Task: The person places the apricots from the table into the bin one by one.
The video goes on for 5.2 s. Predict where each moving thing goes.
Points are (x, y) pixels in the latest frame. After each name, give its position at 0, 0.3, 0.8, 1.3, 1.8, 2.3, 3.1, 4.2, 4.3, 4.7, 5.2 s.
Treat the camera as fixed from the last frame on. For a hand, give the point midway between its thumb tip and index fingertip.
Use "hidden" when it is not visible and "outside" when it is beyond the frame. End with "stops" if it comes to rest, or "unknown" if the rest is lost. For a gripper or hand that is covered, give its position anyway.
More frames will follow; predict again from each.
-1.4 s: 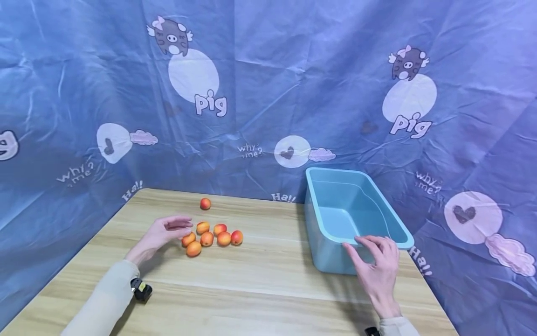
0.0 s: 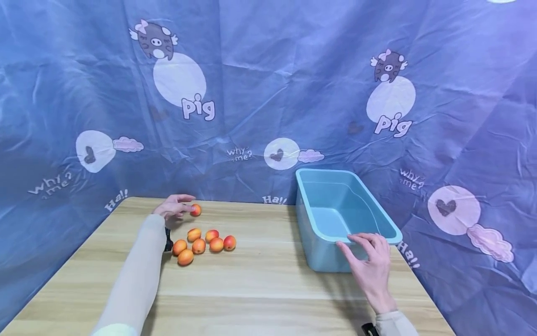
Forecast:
red-orange apricot: (196, 210) (196, 210) (191, 214) (189, 219) (185, 216) (187, 212) (202, 201) (242, 201) (247, 200) (258, 203) (272, 203)
left hand: (198, 206) (201, 208) (197, 218) (195, 222) (191, 217) (192, 212) (207, 204) (247, 206) (252, 205) (264, 205) (278, 206)

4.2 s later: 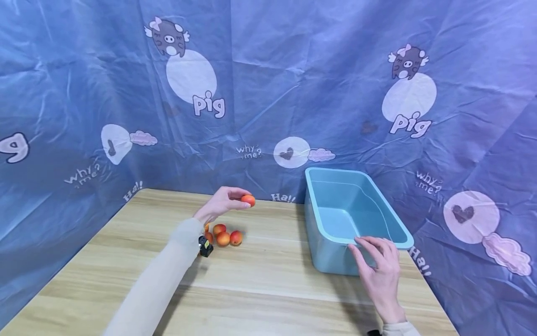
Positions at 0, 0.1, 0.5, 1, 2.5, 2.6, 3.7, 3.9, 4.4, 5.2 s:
red-orange apricot: (248, 200) (253, 200) (263, 202) (277, 203) (321, 205) (325, 207) (342, 204) (343, 204) hidden hidden
left hand: (255, 204) (259, 203) (271, 204) (285, 206) (331, 208) (334, 210) (353, 206) (354, 207) (354, 207) (334, 210)

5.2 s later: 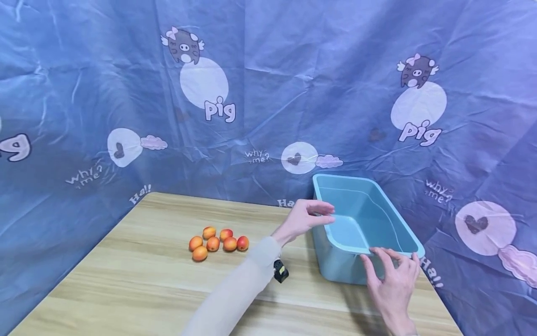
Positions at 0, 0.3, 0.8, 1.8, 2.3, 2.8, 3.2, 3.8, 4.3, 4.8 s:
left hand: (341, 215) (320, 215) (292, 215) (243, 210) (221, 205) (203, 217) (200, 231) (198, 240) stops

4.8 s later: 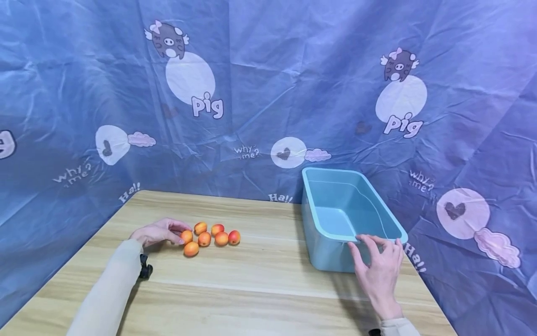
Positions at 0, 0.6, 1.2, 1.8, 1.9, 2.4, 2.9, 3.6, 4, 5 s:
orange apricot: (186, 237) (188, 224) (204, 212) (229, 205) (232, 203) (251, 201) (273, 198) (307, 200) (319, 203) (326, 209)
left hand: (189, 239) (190, 227) (207, 215) (234, 209) (238, 208) (256, 205) (280, 201) (315, 203) (328, 206) (337, 211)

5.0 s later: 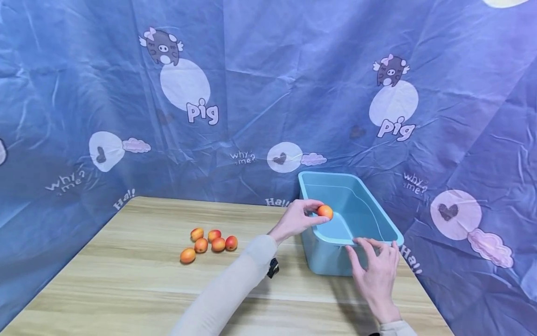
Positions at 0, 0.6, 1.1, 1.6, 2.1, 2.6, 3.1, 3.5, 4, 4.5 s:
orange apricot: (325, 213) hidden hidden hidden (353, 239) stops
left hand: (334, 214) (333, 213) (321, 208) (299, 208) (270, 210) (247, 211) (223, 211) (208, 220) (194, 232) (190, 246)

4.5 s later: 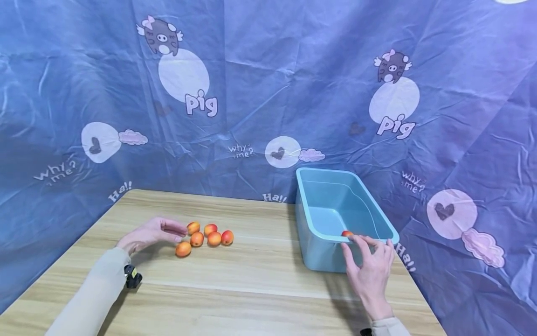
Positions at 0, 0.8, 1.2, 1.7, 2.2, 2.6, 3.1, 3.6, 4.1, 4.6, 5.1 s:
orange apricot: (183, 249) (183, 249) (182, 249) (182, 242) (199, 229) (211, 222) (223, 211) (237, 204) (251, 201) (261, 203) (281, 200)
left hand: (186, 238) (187, 249) (186, 250) (185, 244) (204, 231) (217, 225) (229, 214) (244, 205) (259, 203) (269, 204) (291, 202)

